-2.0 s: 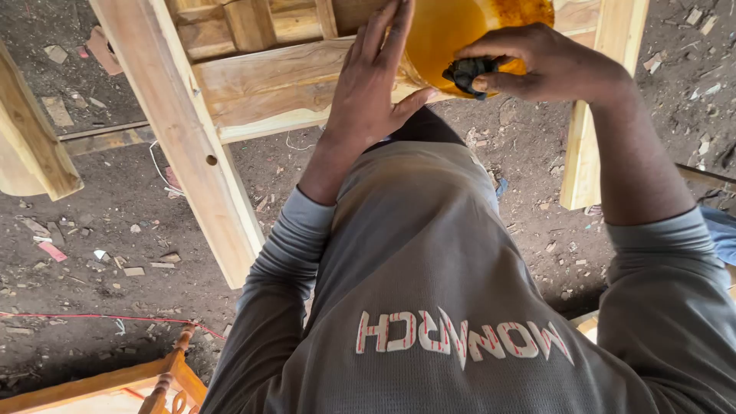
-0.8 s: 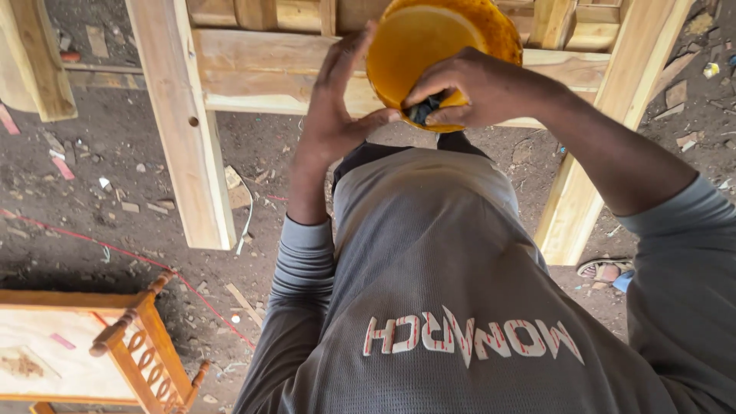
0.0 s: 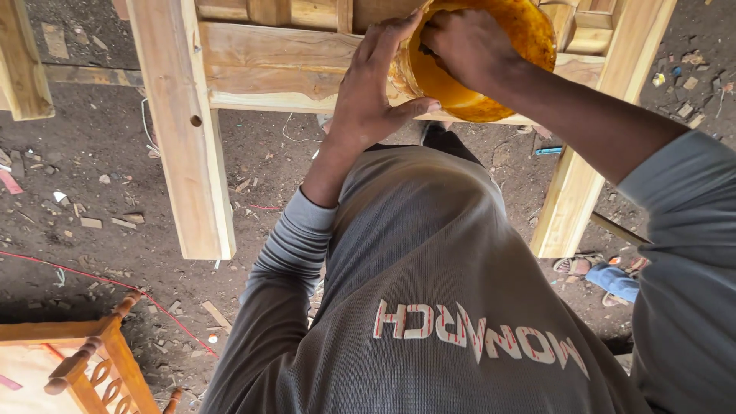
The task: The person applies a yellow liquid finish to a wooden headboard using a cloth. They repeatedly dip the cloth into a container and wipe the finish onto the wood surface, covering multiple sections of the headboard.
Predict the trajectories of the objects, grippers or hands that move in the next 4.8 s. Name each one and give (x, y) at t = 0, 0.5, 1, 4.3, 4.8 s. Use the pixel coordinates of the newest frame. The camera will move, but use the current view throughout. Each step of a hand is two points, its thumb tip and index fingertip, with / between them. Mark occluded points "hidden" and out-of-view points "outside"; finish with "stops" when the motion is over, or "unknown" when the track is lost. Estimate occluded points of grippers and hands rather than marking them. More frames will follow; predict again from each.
yellow plastic container: (477, 55) (480, 64) (476, 67) (418, 55) (412, 55)
dark wadded cloth: (427, 47) (425, 46) (503, 59) outside outside
left hand: (436, 106)/(415, 15) (437, 107)/(416, 18) (438, 110)/(424, 18) (356, 78)/(341, 22) (353, 78)/(336, 24)
right hand: (442, 55)/(433, 39) (435, 58)/(431, 41) (497, 77)/(506, 42) outside outside

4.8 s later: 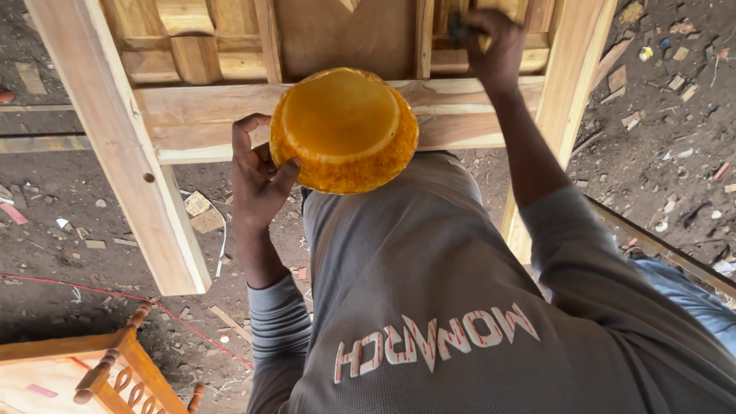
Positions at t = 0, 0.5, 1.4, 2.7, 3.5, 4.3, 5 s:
yellow plastic container: (344, 130) (346, 126) (345, 119) (321, 121) (338, 101) (363, 107) (362, 109)
dark wadded cloth: (459, 29) (452, 37) (436, 34) (487, 29) (520, 28) (488, 1) (529, 28)
left hand: (293, 158)/(269, 118) (294, 157)/(268, 115) (297, 150)/(263, 110) (272, 143)/(257, 110) (287, 129)/(257, 99) (309, 129)/(292, 97) (302, 129)/(291, 95)
right hand: (463, 27)/(463, 16) (455, 27)/(453, 23) (455, 27)/(438, 18) (500, 27)/(490, 15) (517, 19)/(522, 16) (504, 4)/outside (548, 21)/(537, 12)

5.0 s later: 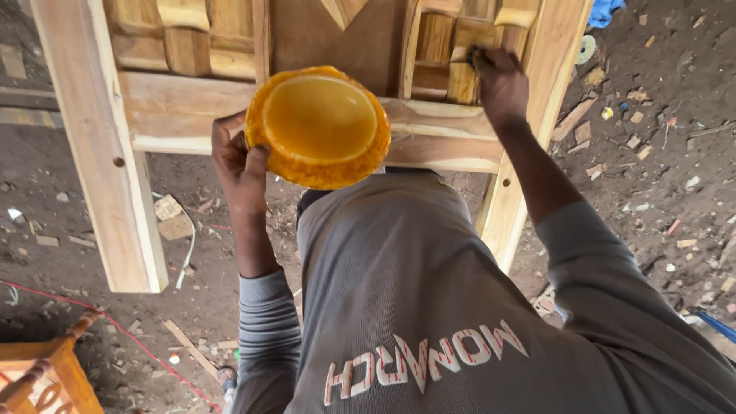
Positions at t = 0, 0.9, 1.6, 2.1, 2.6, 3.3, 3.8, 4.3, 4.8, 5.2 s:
yellow plastic container: (319, 127) (324, 128) (336, 136) (339, 135) (342, 130) (351, 126) (322, 173) (319, 220) (335, 196) (345, 135)
dark wadded cloth: (477, 56) (456, 52) (403, 110) (424, 89) (410, 104) (429, 100) (396, 147) (383, 177) (409, 149) (385, 133)
left hand: (258, 145)/(246, 111) (266, 148)/(249, 115) (286, 149)/(272, 120) (288, 149)/(272, 124) (292, 141)/(277, 117) (301, 139)/(287, 114) (277, 201)/(252, 179) (292, 257)/(269, 246) (298, 235)/(272, 217) (292, 169)/(267, 135)
right hand: (493, 51)/(484, 42) (461, 59)/(458, 32) (411, 128)/(404, 89) (429, 96)/(423, 68) (421, 111)/(420, 76) (432, 110)/(419, 78) (386, 162)/(383, 133) (382, 200)/(376, 167) (410, 168)/(405, 137) (387, 148)/(382, 115)

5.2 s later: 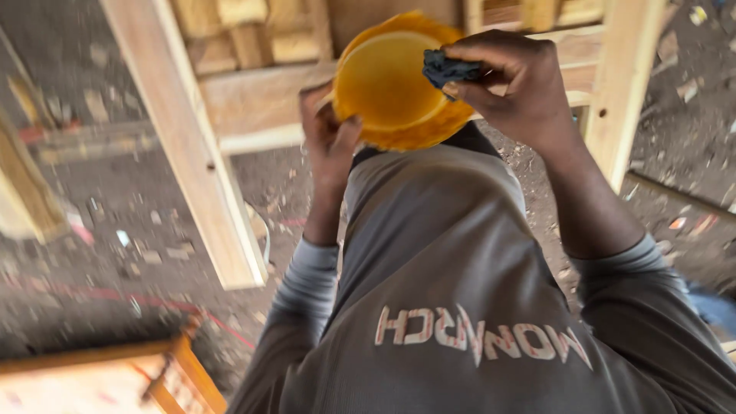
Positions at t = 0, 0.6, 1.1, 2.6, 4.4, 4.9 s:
yellow plastic container: (405, 83) (398, 76) (386, 79) (368, 68) (352, 89) (360, 101)
dark wadded cloth: (450, 69) (378, 46) (400, 63) hidden hidden outside
left hand: (353, 119)/(332, 84) (350, 98)/(324, 69) (346, 97)/(320, 70) (311, 95)/(294, 69) (296, 99)/(280, 71) (306, 111)/(292, 81)
right hand: (450, 87)/(448, 49) (395, 63)/(395, 61) (405, 74)/(395, 51) unknown

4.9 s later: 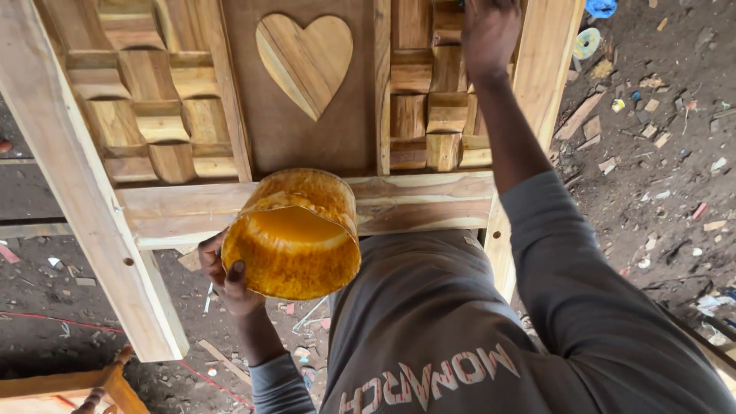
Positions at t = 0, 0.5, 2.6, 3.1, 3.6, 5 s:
yellow plastic container: (293, 235) (297, 234) (326, 258) (324, 251) (314, 239) (315, 229)
left hand: (240, 261)/(226, 232) (241, 263)/(230, 237) (278, 290)/(267, 268) (278, 285)/(267, 262) (264, 275)/(252, 251) (265, 259)/(255, 242)

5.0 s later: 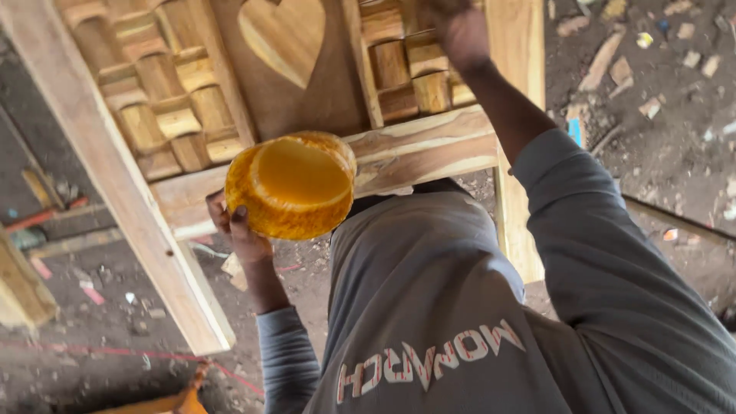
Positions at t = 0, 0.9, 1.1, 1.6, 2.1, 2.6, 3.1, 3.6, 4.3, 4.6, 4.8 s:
yellow plastic container: (291, 185) (282, 182) (277, 182) (278, 179) (278, 173) (285, 176) (286, 170) (311, 150) (342, 165) (321, 150) (290, 163)
dark wadded cloth: hidden (455, 19) (453, 28) (447, 52) (455, 31) (463, 10) (423, 46) (445, 33) (486, 101) (484, 67) (450, 68)
left hand: (240, 212)/(232, 196) (231, 208)/(222, 195) (228, 207)/(219, 193) (229, 204)/(219, 190) (227, 204)/(218, 189) (235, 199)/(223, 183) (235, 193)/(224, 176) (254, 167)/(235, 155) (292, 159)/(288, 154) (259, 163)/(253, 150) (240, 179)/(233, 160)
right hand: (444, 14)/(436, 12) (456, 24)/(458, 16) (446, 56)/(442, 53) (452, 65)/(446, 41) (471, 17)/(472, 2) (470, 21)/(464, 9) (433, 50)/(429, 42) (447, 49)/(464, 15) (483, 110)/(483, 90) (489, 76)/(480, 53) (450, 78)/(448, 62)

